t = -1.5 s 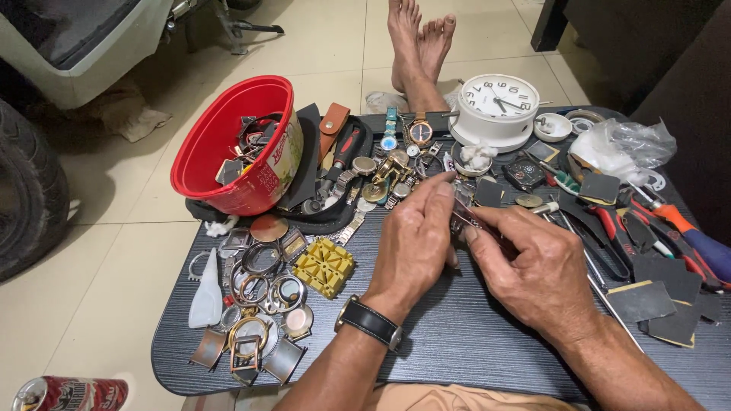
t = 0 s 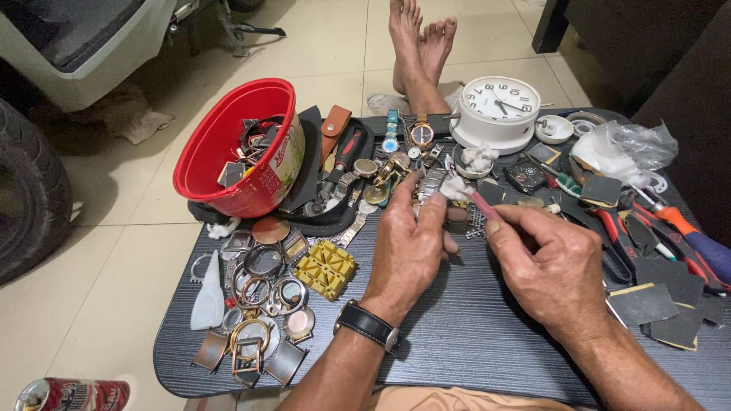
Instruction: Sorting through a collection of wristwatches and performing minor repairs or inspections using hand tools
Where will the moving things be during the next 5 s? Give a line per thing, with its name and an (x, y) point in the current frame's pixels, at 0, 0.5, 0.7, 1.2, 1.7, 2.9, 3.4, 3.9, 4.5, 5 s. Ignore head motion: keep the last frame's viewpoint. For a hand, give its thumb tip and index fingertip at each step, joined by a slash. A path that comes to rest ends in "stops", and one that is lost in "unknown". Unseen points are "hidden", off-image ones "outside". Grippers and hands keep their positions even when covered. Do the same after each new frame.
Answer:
silver metal-band wristwatch: (429, 186) (436, 188) (449, 192) (433, 186) (450, 192) (436, 185) (440, 201) (442, 203) (448, 205) (440, 211)
pink tweezers: (483, 205) (481, 205) (476, 208) (465, 219) (476, 207) (473, 214) (470, 212) (465, 217) (472, 222) (471, 214)
left hand: (438, 199)/(420, 171) (437, 200)/(429, 171) (458, 204)/(444, 176) (439, 197)/(428, 175) (451, 205)/(440, 180) (425, 193)/(429, 179) (455, 215)/(440, 180) (433, 192)/(442, 180) (436, 195)/(448, 189) (460, 220)/(442, 178)
right hand: (496, 226)/(494, 212) (490, 223)/(488, 212) (485, 226)/(481, 212) (480, 239)/(471, 224) (486, 224)/(482, 210) (488, 231)/(483, 217) (485, 231)/(478, 214) (480, 236)/(471, 217) (481, 241)/(474, 220) (486, 235)/(481, 217)

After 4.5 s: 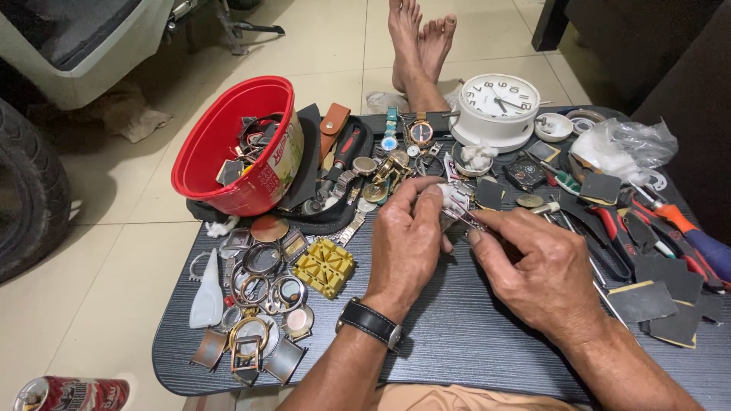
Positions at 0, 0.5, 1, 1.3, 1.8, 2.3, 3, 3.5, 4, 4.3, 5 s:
silver metal-band wristwatch: (448, 203) (440, 209) (438, 179) (437, 183) (445, 188) (439, 187) (397, 107) (393, 119) (389, 131) stops
pink tweezers: (472, 220) (471, 212) (475, 210) (479, 206) (482, 201) (477, 208) (497, 195) (496, 197) (505, 188) (504, 171) (487, 183)
small white cotton wad: (452, 199) (446, 196) (452, 191) (454, 191) (461, 183) (454, 193) (473, 174) (472, 174) (481, 166) (479, 157) (475, 163)
left hand: (437, 193)/(448, 187) (460, 218)/(442, 176) (437, 197)/(428, 184) (436, 195)/(427, 185) (442, 198)/(435, 185) (437, 197)/(429, 186) (394, 114)/(388, 101) (376, 125)/(374, 121) (377, 121)/(369, 121) (406, 175)/(406, 178) (380, 205)/(365, 189)
right hand: (481, 240)/(474, 218) (486, 233)/(481, 215) (490, 232)/(487, 215) (495, 227)/(489, 215) (497, 218)/(492, 206) (493, 227)/(485, 211) (507, 219)/(505, 204) (505, 220)/(503, 207) (515, 210)/(516, 198) (512, 181)/(516, 176) (500, 189)/(519, 173)

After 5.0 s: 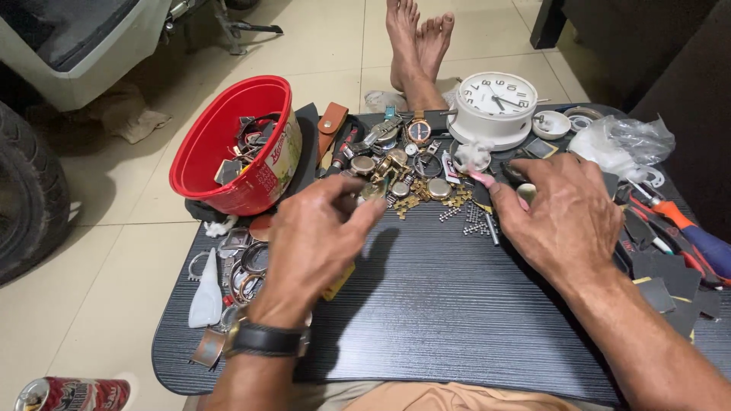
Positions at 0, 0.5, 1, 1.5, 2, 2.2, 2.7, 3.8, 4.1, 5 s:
pink tweezers: (484, 180) (484, 199) (484, 187) (479, 188) (510, 155) (510, 158) (516, 161) (517, 160) (519, 162) (525, 168)
small white cotton wad: (472, 161) (447, 202) (448, 190) (451, 176) (482, 153) (481, 150) (483, 148) (476, 151) stops
left hand: (377, 204)/(362, 188) (386, 213)/(369, 191) (436, 192)/(435, 196) (441, 180)/(443, 186) (462, 166)/(455, 139) (475, 163)/(454, 149) (466, 164)/(465, 150) (487, 208)/(477, 187) (488, 206)/(476, 182) (468, 247)/(456, 254)
right hand: (497, 187)/(516, 170) (480, 206)/(497, 202) (493, 207)/(497, 206) (485, 209)/(481, 186) (522, 169)/(517, 157) (520, 169)/(515, 161) (522, 175)/(520, 155) (531, 194)/(527, 197) (520, 203)/(524, 202) (534, 237)/(540, 242)

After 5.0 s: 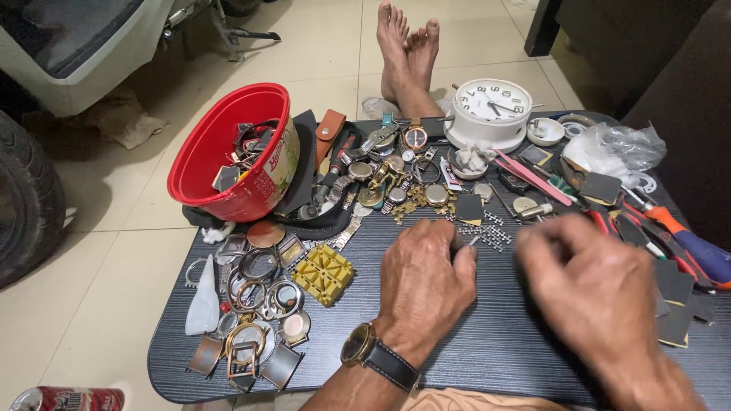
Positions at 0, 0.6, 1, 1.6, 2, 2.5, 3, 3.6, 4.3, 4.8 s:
small metal watchmaker's hammer: (535, 211) (535, 211) (524, 214) (595, 250) (594, 248) (592, 251) (598, 292) stops
left hand: (463, 252)/(452, 258) (470, 248)/(455, 256) (481, 262)/(463, 257) (476, 255)/(459, 257) (476, 256)/(459, 258) (476, 256)/(461, 261) (476, 256)/(461, 260) (470, 247)/(460, 257) (453, 198)/(429, 177) (462, 226)/(453, 205)
right hand: (529, 242)/(535, 246) (518, 270)/(542, 241) (549, 239)/(555, 222) (576, 205)/(579, 189) (588, 173)/(589, 174) (550, 173)/(558, 169) (548, 176)/(549, 177) (540, 169)/(540, 162) (488, 223)/(489, 212) (499, 223)/(500, 214)

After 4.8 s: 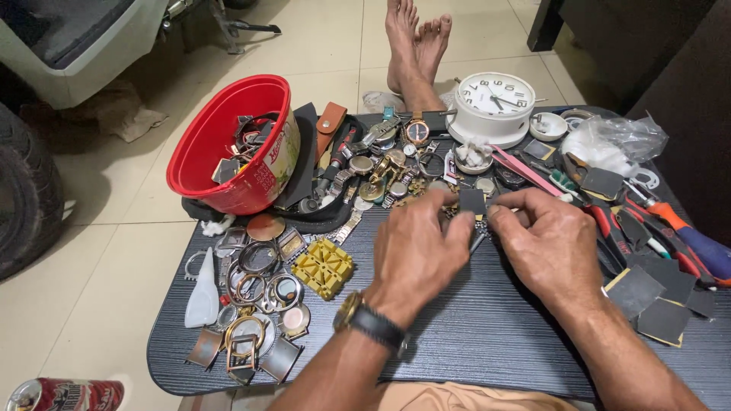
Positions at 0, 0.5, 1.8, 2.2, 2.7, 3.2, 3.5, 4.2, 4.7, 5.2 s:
yellow slotted watch band holder block: (322, 268) (338, 264) (386, 217) (386, 217) (386, 217) (386, 217) (386, 217) (386, 217) (386, 217) (398, 215)
thin metal pin punch: hidden hidden hidden hidden hidden (484, 234) (479, 228) (528, 242) (547, 224) hidden
left hand: (462, 220)/(453, 199) (352, 279)/(340, 227) (304, 143)/(326, 141) (431, 212)/(433, 208) (464, 253)/(464, 247) (466, 208)/(469, 194) (468, 211)/(470, 203) (471, 258)/(460, 255) (502, 247)/(503, 240) (419, 239)/(381, 189)
right hand: (499, 217)/(500, 209) (490, 222)/(491, 220) (488, 220)/(487, 212) (516, 208)/(515, 206) (509, 208)/(517, 219) (492, 251)/(493, 259) (488, 250)/(480, 249) (527, 219)/(514, 212) (559, 218)/(555, 204) (527, 226)/(509, 224)

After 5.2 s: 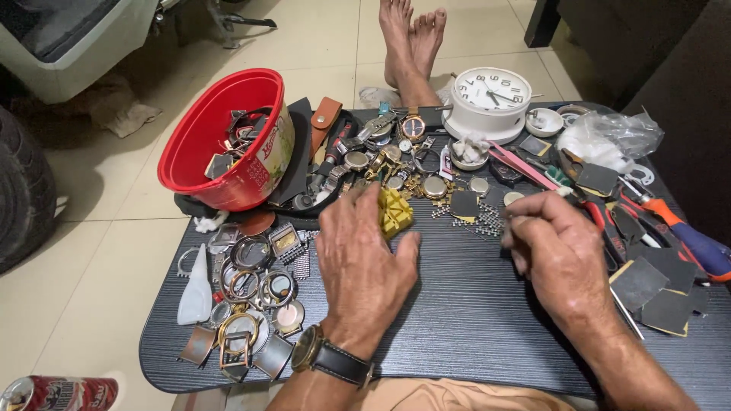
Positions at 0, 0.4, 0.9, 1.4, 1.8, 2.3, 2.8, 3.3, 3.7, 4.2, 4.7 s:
yellow slotted watch band holder block: (393, 212) (452, 213) (491, 185) (517, 150) stops
round white watch disc: hidden (355, 201) (355, 201) (355, 201) (355, 201) (363, 206) (373, 212) (376, 219) (379, 221) (392, 228) hidden
round silver watch case back: hidden hidden hidden hidden hidden hidden hidden hidden (355, 209) (369, 224) (367, 227)
left hand: (415, 236)/(376, 186) (457, 236)/(440, 180) (499, 230)/(472, 146) (461, 221)/(454, 210) (400, 236)/(372, 205) (413, 245)/(368, 221) (378, 226)/(359, 205) (382, 233)/(357, 206) (403, 248)/(357, 219) (376, 241)/(355, 224) (364, 244)/(358, 242)
right hand: (522, 223)/(505, 220) (523, 223)/(510, 206) (509, 184)/(499, 198) (535, 138)/(552, 151) (483, 198)/(485, 202) (466, 215)/(469, 222) (460, 218)/(461, 221) (461, 216)/(459, 218) (461, 219)/(460, 221) (440, 226)/(441, 223) (389, 231)/(374, 216)

